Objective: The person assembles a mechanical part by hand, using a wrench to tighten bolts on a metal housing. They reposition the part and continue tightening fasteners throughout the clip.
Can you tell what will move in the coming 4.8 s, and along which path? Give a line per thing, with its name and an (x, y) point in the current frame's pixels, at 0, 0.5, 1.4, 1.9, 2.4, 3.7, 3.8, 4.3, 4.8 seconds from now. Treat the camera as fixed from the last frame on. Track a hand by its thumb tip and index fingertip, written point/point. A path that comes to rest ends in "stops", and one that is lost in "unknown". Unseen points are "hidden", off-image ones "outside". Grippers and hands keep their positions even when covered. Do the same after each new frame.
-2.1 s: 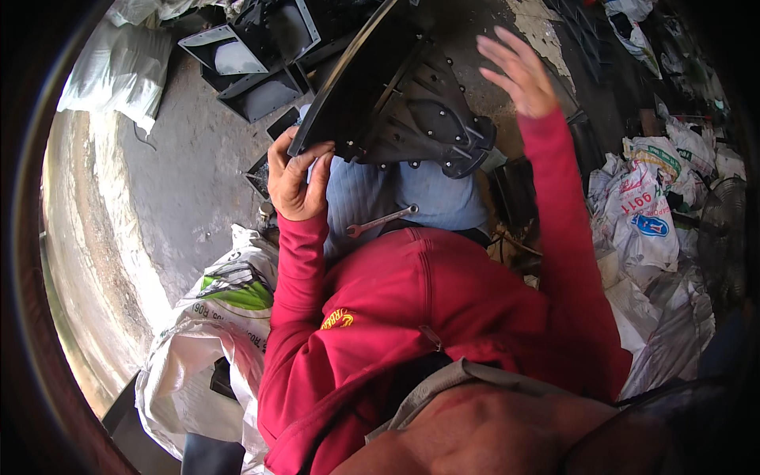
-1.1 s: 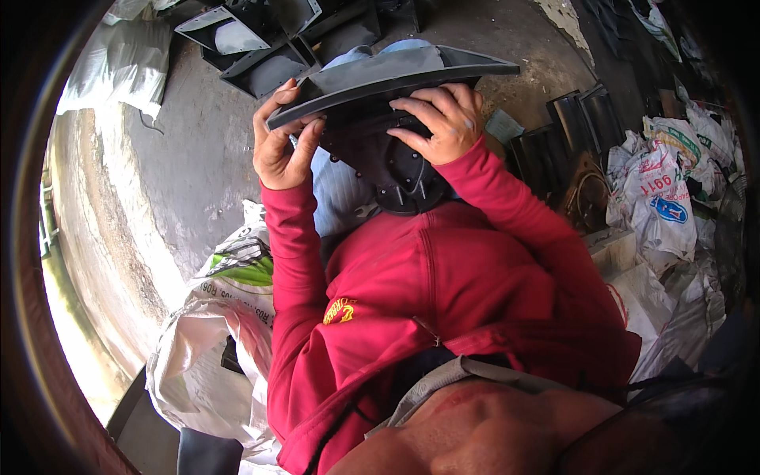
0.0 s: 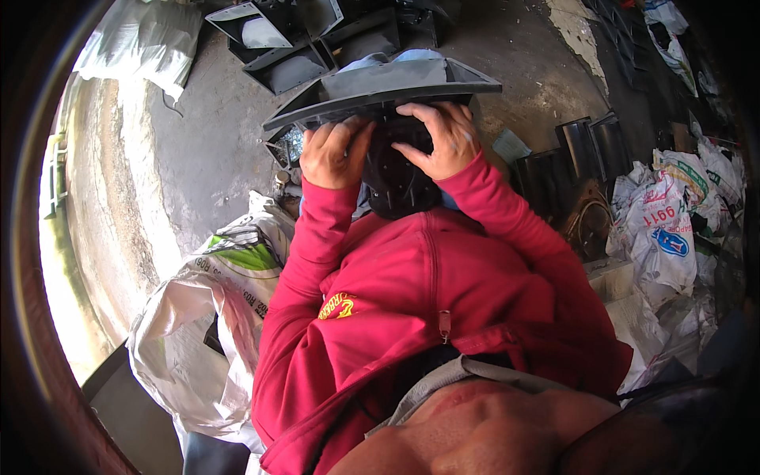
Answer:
silver combination wrench: hidden hidden hidden hidden (310, 223) (386, 172) (384, 172) (354, 182) (370, 139)
left hand: (366, 131)/(363, 121) (373, 125)/(371, 110) (378, 146)/(389, 114) (375, 203)/(372, 188) (315, 244)/(318, 235) (385, 155)/(397, 137) (388, 153)/(398, 136) (385, 147)/(389, 139) (377, 134)/(382, 105)
right hand: (401, 143)/(404, 109) (396, 147)/(396, 112) (406, 137)/(405, 102) (407, 120)/(400, 95) (406, 122)/(392, 100) (399, 120)/(387, 100) (400, 119)/(386, 101) (400, 125)/(391, 102) (398, 127)/(395, 104)

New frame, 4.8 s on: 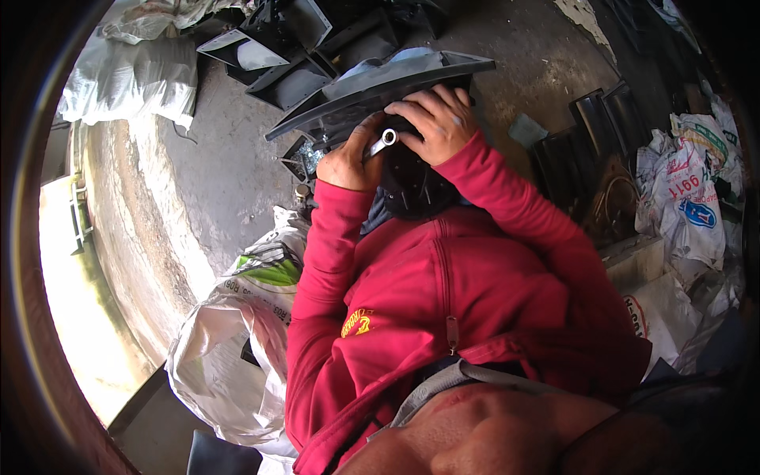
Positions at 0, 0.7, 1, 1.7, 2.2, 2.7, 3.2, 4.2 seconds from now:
left hand: (380, 143)/(379, 114) (383, 152)/(378, 116) (378, 160)/(379, 124) (387, 152)/(375, 117) (388, 154)/(375, 118) (388, 157)/(378, 120) (389, 152)/(377, 116) (386, 150)/(374, 112)

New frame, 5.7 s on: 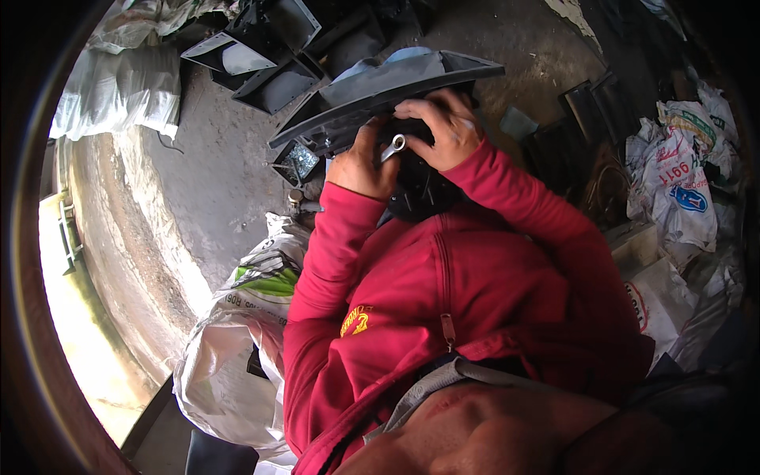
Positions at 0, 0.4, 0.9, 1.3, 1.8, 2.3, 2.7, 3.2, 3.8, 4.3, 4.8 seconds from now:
silver combination wrench: (387, 153) (380, 152) (391, 163) (389, 158) (375, 169) (383, 168) (380, 169) (377, 168) (378, 162) (382, 159) (366, 169)
left hand: (391, 153)/(378, 115) (391, 151)/(377, 117) (398, 163)/(383, 119) (394, 160)/(383, 117) (392, 171)/(385, 126) (393, 164)/(383, 121) (393, 162)/(383, 120) (396, 168)/(383, 124) (391, 159)/(384, 122) (392, 158)/(384, 117) (393, 171)/(383, 124)
right hand: (405, 138)/(399, 108) (403, 137)/(391, 106) (410, 139)/(405, 105) (411, 146)/(409, 104) (413, 144)/(416, 111) (410, 143)/(410, 109) (409, 141)/(407, 108) (410, 143)/(406, 110) (412, 144)/(407, 110) (418, 144)/(407, 107) (423, 146)/(418, 112)

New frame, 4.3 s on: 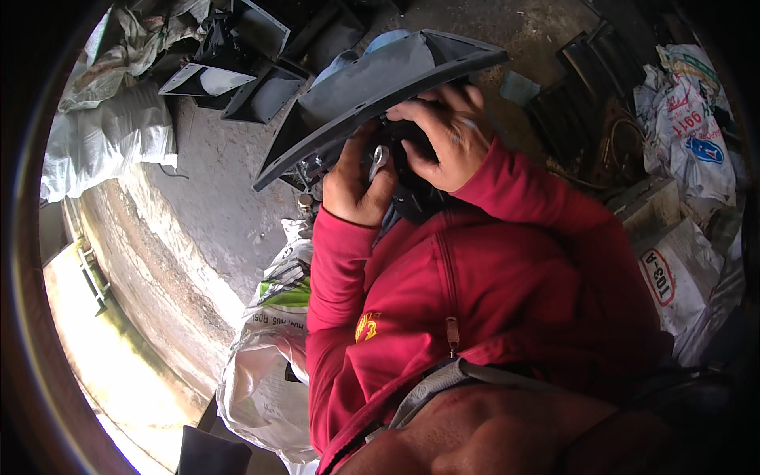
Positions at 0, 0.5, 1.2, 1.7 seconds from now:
silver combination wrench: (375, 166) (361, 180) (379, 175) (372, 177)

